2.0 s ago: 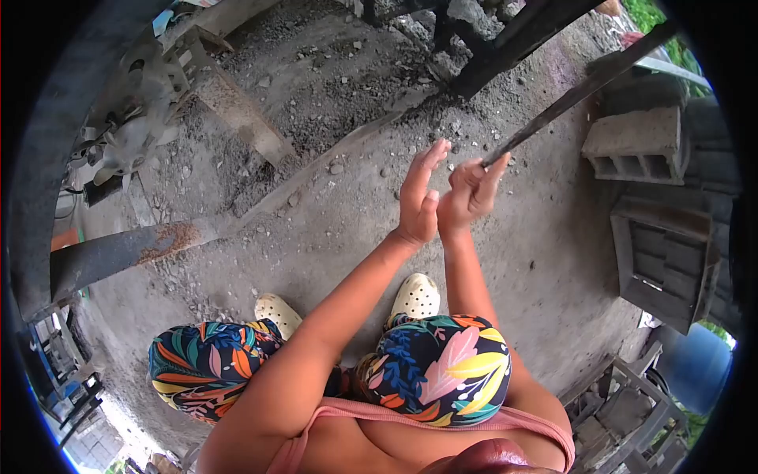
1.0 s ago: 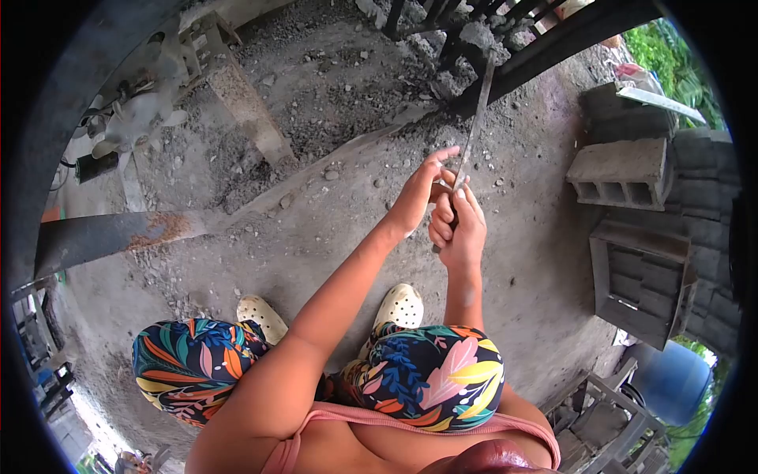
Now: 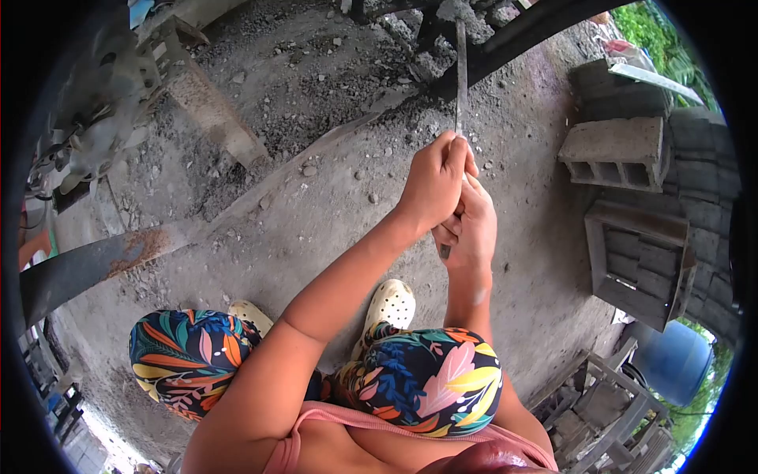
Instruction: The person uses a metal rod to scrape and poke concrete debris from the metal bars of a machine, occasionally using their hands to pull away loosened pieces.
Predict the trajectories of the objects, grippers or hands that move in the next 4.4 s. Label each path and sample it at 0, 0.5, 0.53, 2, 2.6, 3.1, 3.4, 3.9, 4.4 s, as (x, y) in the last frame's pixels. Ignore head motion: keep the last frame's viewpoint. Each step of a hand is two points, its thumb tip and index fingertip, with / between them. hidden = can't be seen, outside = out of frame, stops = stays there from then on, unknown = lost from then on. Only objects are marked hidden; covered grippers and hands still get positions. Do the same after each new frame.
flat metal rod: (459, 124) (568, 110) (521, 121) (389, 179) (406, 207) (415, 170) (416, 172) (435, 141) (409, 146)
left hand: (459, 143)/(464, 165) (485, 198)/(509, 186) (470, 187)/(490, 175) (405, 157)/(401, 182) (425, 169)/(421, 204) (327, 143)/(352, 139) (347, 154)/(368, 151) (369, 156)/(390, 158) (359, 152)/(384, 155)
right hand: (461, 173)/(453, 180) (476, 172)/(464, 171) (464, 166)/(454, 167) (399, 224)/(405, 209) (464, 200)/(466, 179) (420, 203)/(413, 208) (413, 197)/(417, 202) (427, 180)/(414, 185) (398, 170)/(389, 175)

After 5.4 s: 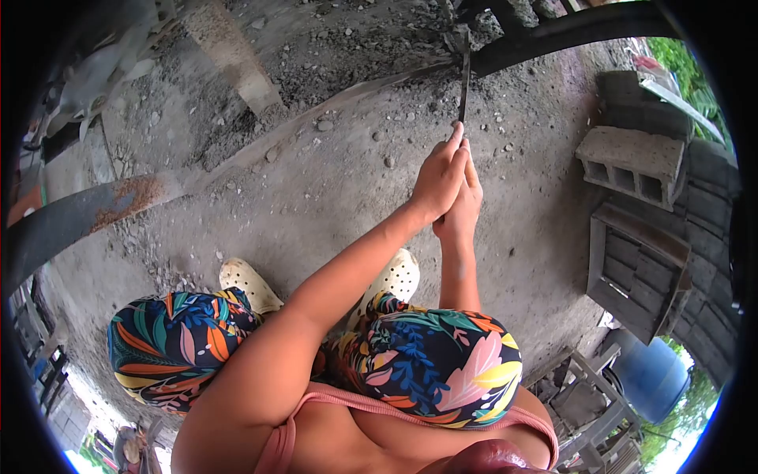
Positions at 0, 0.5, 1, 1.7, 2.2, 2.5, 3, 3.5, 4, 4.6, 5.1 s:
flat metal rod: (462, 118) (461, 105) (460, 116) (460, 109) (458, 103) (444, 103) (490, 94) (495, 99) (554, 120) (610, 133) (563, 120)
left hand: (459, 146)/(456, 125) (463, 126)/(452, 111) (463, 139)/(453, 125) (454, 127)/(460, 134) (460, 127)/(459, 117) (445, 124)/(449, 136) (471, 202)/(479, 144) (472, 121)/(491, 124) (581, 119)/(541, 126) (603, 77)/(564, 109) (545, 59)/(527, 106)
right hand: (455, 161)/(460, 143) (459, 138)/(463, 124) (453, 158)/(457, 144) (456, 150)/(455, 135) (442, 144)/(458, 126) (434, 151)/(444, 129) (454, 178)/(483, 159) (464, 172)/(475, 137) (584, 252)/(576, 206) (612, 237)/(591, 232) (541, 209)/(547, 214)

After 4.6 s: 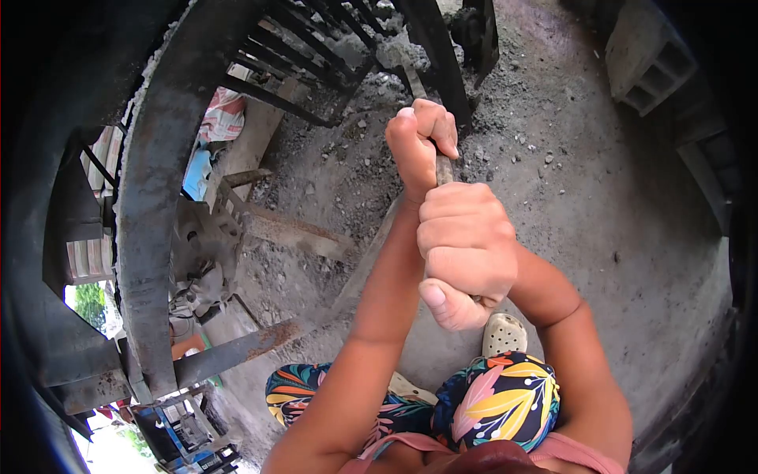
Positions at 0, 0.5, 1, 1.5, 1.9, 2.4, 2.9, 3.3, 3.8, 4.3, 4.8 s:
flat metal rod: (439, 154) (422, 180) (411, 138) (399, 158) (405, 189) (423, 157) (411, 208) (406, 144) (433, 173) (413, 184) (423, 121)
left hand: (407, 105)/(437, 154) (374, 151)/(417, 183) (352, 117)/(408, 153) (333, 116)/(391, 148) (338, 138)/(401, 174) (395, 102)/(438, 149) (414, 152)/(438, 190) (413, 81)/(441, 127) (448, 165)/(450, 185) (425, 177)/(436, 190) (412, 183)/(421, 180)
right hand: (433, 290)/(471, 276) (387, 296)/(419, 287) (372, 281)/(412, 254) (356, 315)/(409, 301) (364, 333)/(405, 321) (403, 280)/(439, 267) (406, 346)/(445, 307) (403, 218)/(432, 218) (433, 313)/(443, 292) (440, 223)/(434, 242) (434, 177)/(427, 194)

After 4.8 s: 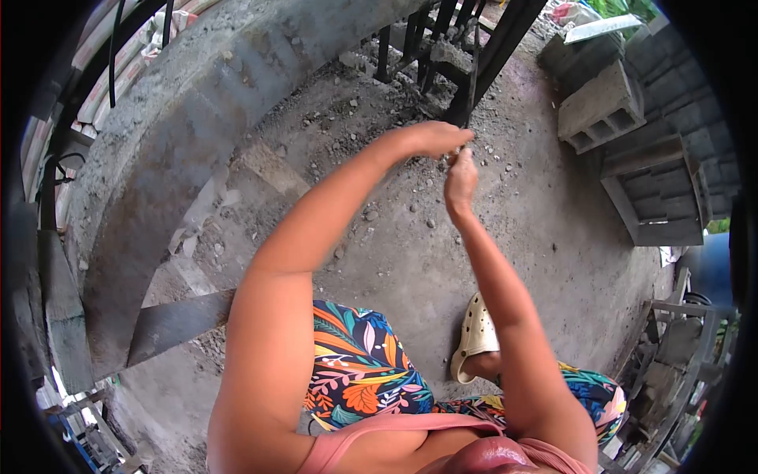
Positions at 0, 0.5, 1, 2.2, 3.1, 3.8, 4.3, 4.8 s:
flat metal rod: (470, 104) (606, 216) (481, 120) (464, 118) (579, 181) (513, 154) (523, 129) (489, 126)
left hand: (469, 140)/(457, 146) (403, 124)/(407, 129) (419, 148)/(447, 172) (387, 165)/(388, 175) (392, 172)/(390, 180) (399, 183)/(395, 187) (394, 185)/(389, 189) (400, 196)/(396, 201)
right hand: (466, 147)/(449, 161) (566, 219)/(523, 186) (470, 157)/(445, 170) (452, 151)/(435, 163) (505, 162)/(470, 167) (471, 138)/(460, 143) (482, 158)/(467, 163) (462, 161)/(452, 166)

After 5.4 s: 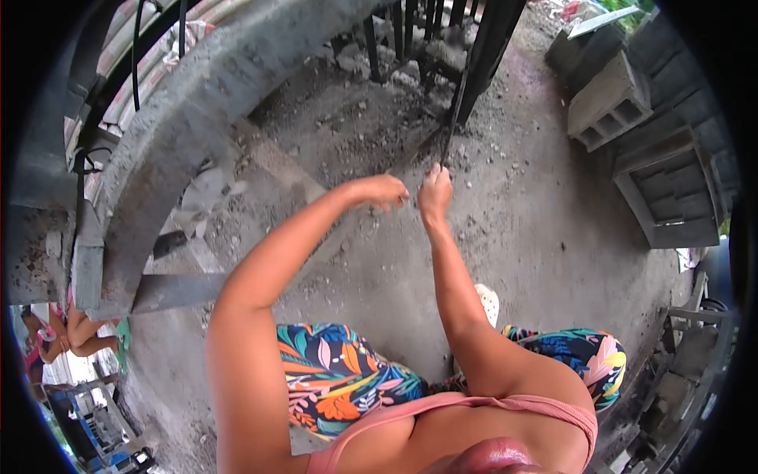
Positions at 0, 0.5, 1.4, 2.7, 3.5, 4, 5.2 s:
flat metal rod: (454, 118) (550, 181) (486, 112) (359, 135) (347, 127) (357, 148) (369, 133)
left hand: (404, 194)/(404, 199) (390, 189)/(383, 192) (396, 155)/(405, 168) (336, 158)/(367, 169) (363, 170)/(352, 142) (368, 172)/(365, 146) (356, 91)/(370, 104)
right hand: (434, 160)/(427, 169) (522, 199)/(476, 186) (444, 170)/(418, 181) (359, 152)/(347, 176) (342, 166)/(336, 173) (350, 194)/(344, 198) (373, 159)/(367, 143)

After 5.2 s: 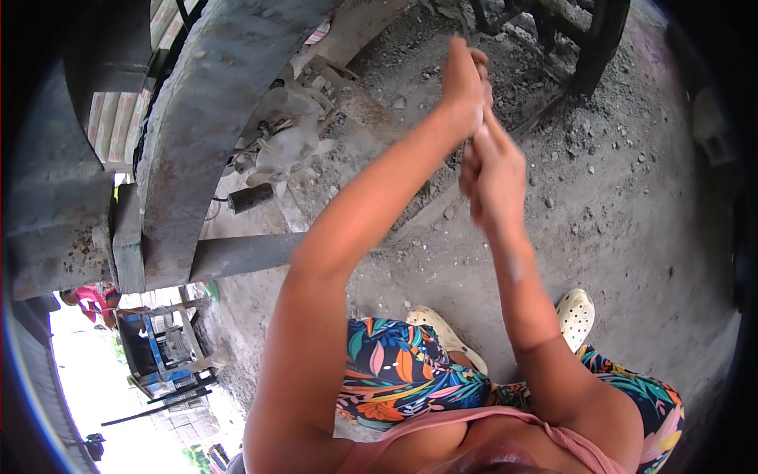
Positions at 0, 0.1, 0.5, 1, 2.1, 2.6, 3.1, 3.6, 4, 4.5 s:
flat metal rod: (476, 95) (478, 78) (484, 113) (479, 109) (474, 113) (462, 116) (454, 114) (455, 112) (461, 121) (474, 139)
left hand: (457, 41)/(477, 59) (454, 30)/(478, 46) (467, 77)/(488, 94) (455, 69)/(482, 87) (458, 67)/(480, 95) (450, 76)/(469, 108) (436, 70)/(455, 100) (435, 68)/(451, 97) (445, 91)/(461, 116) (468, 95)/(482, 118)
right hand: (479, 129)/(475, 106) (487, 113)/(479, 91) (493, 168)/(487, 144) (487, 160)/(482, 136) (468, 163)/(475, 139) (455, 171)/(466, 148) (444, 165)/(457, 141) (441, 164)/(458, 139) (449, 180)/(462, 157) (471, 191)/(480, 165)

